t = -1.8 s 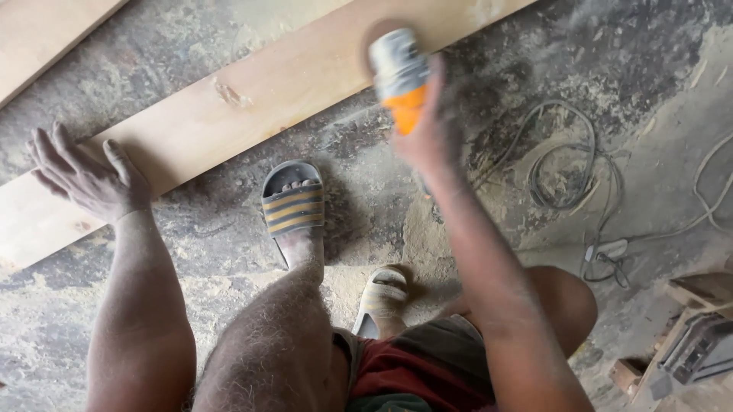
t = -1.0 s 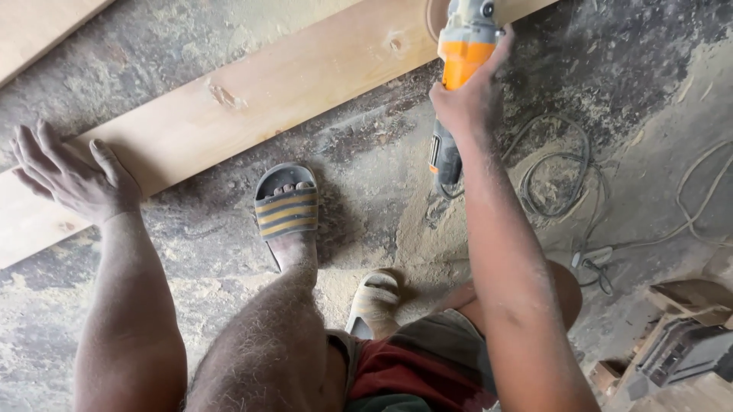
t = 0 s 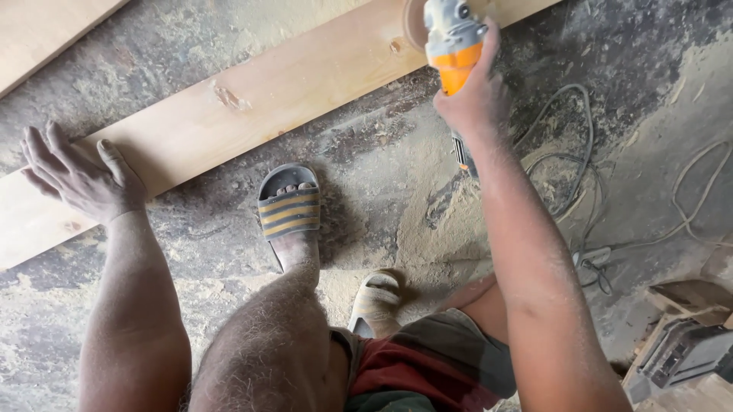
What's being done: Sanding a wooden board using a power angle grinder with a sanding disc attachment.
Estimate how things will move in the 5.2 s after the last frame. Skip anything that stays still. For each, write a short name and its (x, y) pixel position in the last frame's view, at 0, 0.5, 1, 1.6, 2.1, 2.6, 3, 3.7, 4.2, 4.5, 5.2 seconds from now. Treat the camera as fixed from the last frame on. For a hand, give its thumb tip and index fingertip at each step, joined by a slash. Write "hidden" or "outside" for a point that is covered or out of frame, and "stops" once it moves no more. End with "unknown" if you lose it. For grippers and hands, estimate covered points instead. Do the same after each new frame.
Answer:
orange angle grinder with sanding disc: (458, 73) (294, 125) (389, 64) (460, 45) (319, 147) (453, 73) (436, 78) (451, 65) (345, 147) (439, 105) (291, 145)
pale wooden board with knots and notched end: (231, 112) (231, 112) (231, 112) (231, 112) (231, 112) (231, 112) (231, 112) (231, 112) (231, 112) (231, 112) (208, 116)
left hand: (99, 139)/(53, 117) (101, 139)/(55, 121) (100, 141)/(52, 122) (104, 141)/(60, 121) (99, 142)/(54, 121) (101, 139)/(56, 119) (102, 140)/(56, 122) (102, 139)/(60, 121) (96, 141)/(53, 120) (95, 140)/(51, 120) (126, 134)/(74, 105)
right hand: (450, 96)/(489, 20) (307, 138)/(303, 70) (393, 89)/(406, 4) (454, 74)/outside (332, 153)/(324, 98) (450, 95)/(486, 23) (438, 99)/(466, 31) (443, 91)/(483, 24) (359, 156)/(354, 100) (433, 119)/(467, 57) (303, 148)/(297, 98)

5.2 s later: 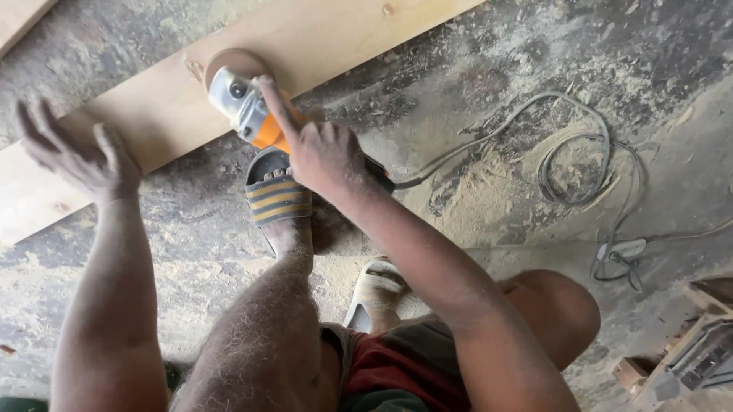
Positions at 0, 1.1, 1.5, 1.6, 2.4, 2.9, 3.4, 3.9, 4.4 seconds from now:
orange angle grinder with sanding disc: (275, 132) (327, 139) (417, 117) (458, 97) (529, 36) (452, 55) (532, 38) (533, 35) (456, 39)
pale wooden board with knots and notched end: (192, 101) (173, 120) (189, 120) stops
left hand: (104, 124)/(49, 95) (87, 114)/(37, 92) (91, 115)/(49, 91) (93, 114)/(51, 90) (96, 117)/(56, 95) (92, 121)/(54, 97) (97, 119)/(58, 99) (97, 118)/(59, 100) (89, 115)/(41, 99)
right hand: (290, 133)/(274, 79) (325, 145)/(343, 88) (411, 130)/(441, 65) (451, 109)/(494, 43) (519, 61)/outside (452, 74)/outside (524, 57)/outside (525, 49)/outside (449, 58)/outside

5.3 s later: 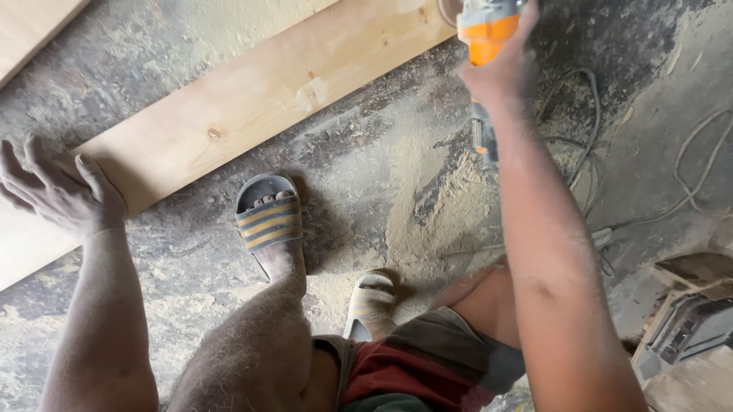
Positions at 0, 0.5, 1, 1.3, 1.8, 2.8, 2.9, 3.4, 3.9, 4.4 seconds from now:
orange angle grinder with sanding disc: (486, 50) (469, 56) (478, 35) (392, 54) (212, 136) (452, 32) (407, 56) (314, 118) (430, 63) (331, 107)
right hand: (478, 72)/outside (463, 74)/(504, 1) (466, 56)/(509, 0) (393, 72)/outside (247, 140)/(201, 79) (443, 57)/outside (403, 81)/outside (325, 129)/(322, 60) (427, 85)/(459, 6) (333, 117)/(352, 49)

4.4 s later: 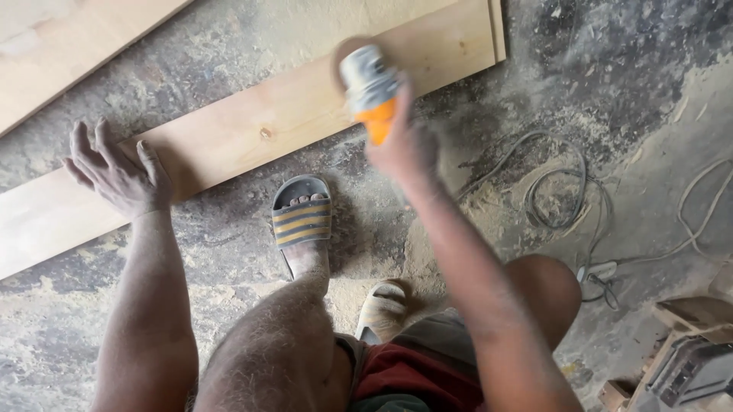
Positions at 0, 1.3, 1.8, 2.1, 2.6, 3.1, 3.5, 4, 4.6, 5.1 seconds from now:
orange angle grinder with sanding disc: (378, 119) (366, 156) (368, 148) (352, 175) (469, 124) (431, 125) (337, 199) (509, 214) (514, 214) (516, 212)
pale wooden board with knots and notched end: (215, 141) (215, 141) (215, 141) (215, 141) (215, 141) (215, 141) (205, 138) (182, 153) outside outside
wooden board with white filler patches: (69, 48) (69, 48) (69, 48) (69, 48) (69, 48) (69, 48) (69, 48) (69, 48) (69, 48) (61, 32)
left hand: (139, 137)/(106, 117) (138, 136)/(107, 119) (138, 140)/(106, 122) (135, 139)/(105, 119) (134, 139)/(104, 118) (144, 138)/(111, 117) (181, 192)/(123, 127) (182, 197)/(144, 147) outside (156, 81)/outside
right hand: (378, 128)/(406, 68) (369, 167)/(388, 113) (366, 160)/(392, 106) (360, 183)/(370, 132) (460, 141)/(501, 83) (426, 138)/(460, 80) (330, 205)/(350, 148) (492, 214)/(537, 178) (507, 223)/(515, 186) (513, 215)/(521, 177)

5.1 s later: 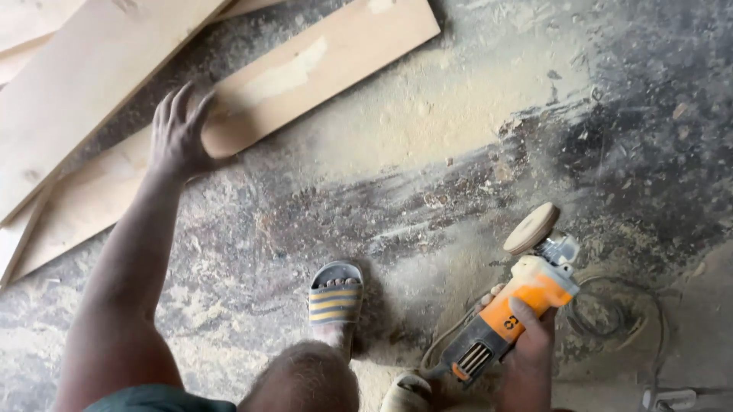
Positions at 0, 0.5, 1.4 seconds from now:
orange angle grinder with sanding disc: (518, 306) (500, 301) (496, 275)
wooden board with white filler patches: (195, 135) (203, 227) (391, 169)
left hand: (242, 163)/(216, 90) (280, 230)/(284, 175) (150, 237)/(129, 234)
right hand: (513, 308)/(525, 273) (496, 310)/(496, 271) (494, 285)/(488, 251)

